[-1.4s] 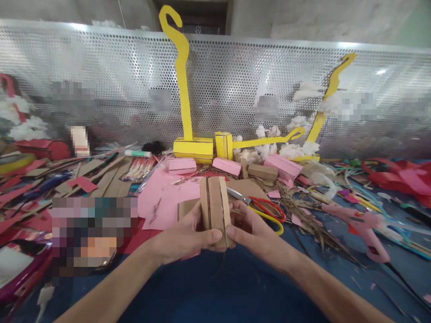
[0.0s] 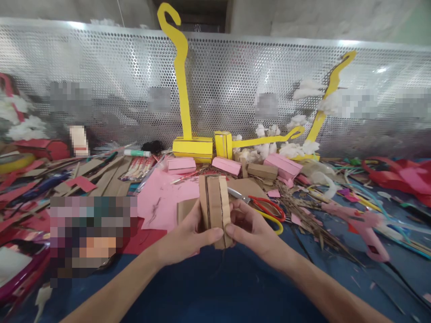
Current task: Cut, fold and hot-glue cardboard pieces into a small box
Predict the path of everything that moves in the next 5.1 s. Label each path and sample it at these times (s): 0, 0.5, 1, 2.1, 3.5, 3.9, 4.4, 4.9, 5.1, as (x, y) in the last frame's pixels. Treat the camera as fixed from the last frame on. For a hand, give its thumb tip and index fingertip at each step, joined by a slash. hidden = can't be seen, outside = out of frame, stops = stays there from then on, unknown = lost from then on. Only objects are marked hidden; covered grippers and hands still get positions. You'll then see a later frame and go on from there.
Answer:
brown cardboard prism box: (215, 211) (219, 211) (214, 211) (212, 210) (208, 206) stops
left hand: (225, 230)/(223, 201) (218, 219)/(225, 200) (222, 218)/(217, 196) (222, 215)/(213, 195) (217, 206)/(211, 194) stops
right hand: (226, 227)/(227, 217) (229, 221)/(230, 213) (229, 219)/(226, 214) (243, 205)/(239, 202) (243, 202)/(241, 210) (243, 204)/(244, 216) (241, 206)/(238, 214) (239, 212)/(245, 214) (238, 211)/(243, 212)

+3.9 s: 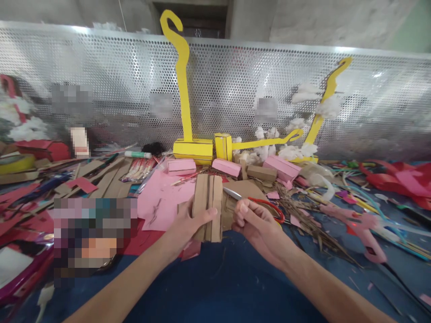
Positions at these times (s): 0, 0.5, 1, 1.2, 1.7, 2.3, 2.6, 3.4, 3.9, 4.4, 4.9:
brown cardboard prism box: (208, 207) (208, 207) (208, 208) (208, 207) (209, 208) (220, 215) (220, 216) (219, 222) (215, 229) (221, 220) (220, 219)
left hand: (217, 207)/(210, 193) (218, 207)/(211, 195) (219, 207)/(211, 193) (219, 207)/(210, 193) (219, 212)/(210, 196) (227, 232)/(221, 206) (226, 232)/(222, 202) (230, 230)/(226, 205) (221, 220)/(223, 204) (225, 231)/(223, 196) (225, 238)/(222, 199)
right hand: (243, 205)/(244, 217) (241, 207)/(238, 215) (240, 213)/(245, 215) (239, 212)/(243, 213) (240, 211)/(242, 220) (227, 223)/(221, 208) (228, 220)/(222, 208) (229, 219)/(234, 218) (235, 211)/(237, 221) (235, 224)/(238, 222) (233, 230)/(238, 226)

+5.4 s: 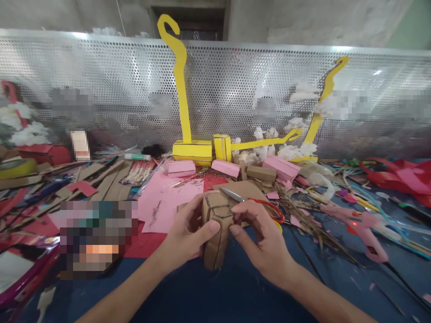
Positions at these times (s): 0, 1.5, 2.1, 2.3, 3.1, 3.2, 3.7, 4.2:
brown cardboard prism box: (216, 227) (209, 213) (208, 213) (206, 209) stops
pink hot glue gun: (358, 222) (358, 222) (370, 197) (317, 180) (257, 228) (257, 229) (258, 234) (262, 229)
left hand: (218, 222)/(219, 196) (208, 203)/(210, 199) (210, 203)/(210, 197) (204, 197)/(207, 196) stops
right hand: (234, 226)/(233, 214) (371, 237)/(393, 242) (353, 208)/(376, 224) (312, 191)/(323, 211) (257, 243)/(248, 239) (256, 243)/(249, 242) (256, 246)/(264, 256) (260, 243)/(264, 250)

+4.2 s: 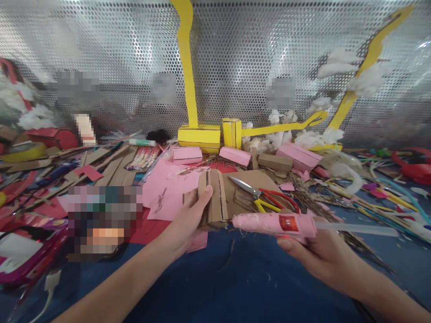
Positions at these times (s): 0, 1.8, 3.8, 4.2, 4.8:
brown cardboard prism box: (213, 199) (216, 202) (219, 204) stops
pink hot glue gun: (281, 225) hidden hidden hidden (285, 207)
left hand: (212, 187)/(215, 184) (216, 189)/(216, 183) (218, 192)/(221, 186) (217, 192)/(221, 186) (220, 194)/(223, 188)

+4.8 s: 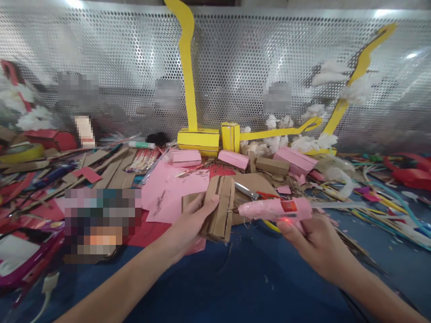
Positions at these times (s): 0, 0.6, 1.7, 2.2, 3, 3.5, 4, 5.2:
pink hot glue gun: (281, 210) (281, 210) (283, 206) (284, 205) (284, 205) (286, 200) (285, 201) (288, 196)
right hand: (276, 220)/(311, 243) (274, 219)/(311, 242) (277, 215)/(311, 240) (277, 215)/(311, 240) (278, 215)/(311, 239) (280, 210)/(308, 237) (279, 211)/(309, 237) (281, 206)/(305, 234)

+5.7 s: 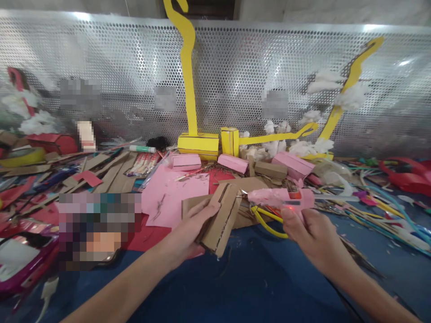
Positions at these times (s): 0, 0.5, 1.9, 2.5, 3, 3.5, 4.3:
pink hot glue gun: (286, 199) (286, 199) (289, 196) (395, 198) hidden hidden (400, 231)
left hand: (222, 203)/(224, 199) (219, 204)/(223, 199) (219, 204)/(223, 200) (215, 203)/(222, 205) (218, 205)/(221, 207) (217, 203)/(219, 207) (216, 203)/(219, 203)
right hand: (281, 208)/(303, 236) (281, 207)/(302, 236) (284, 206)/(299, 232) (373, 208)/(371, 230) unknown

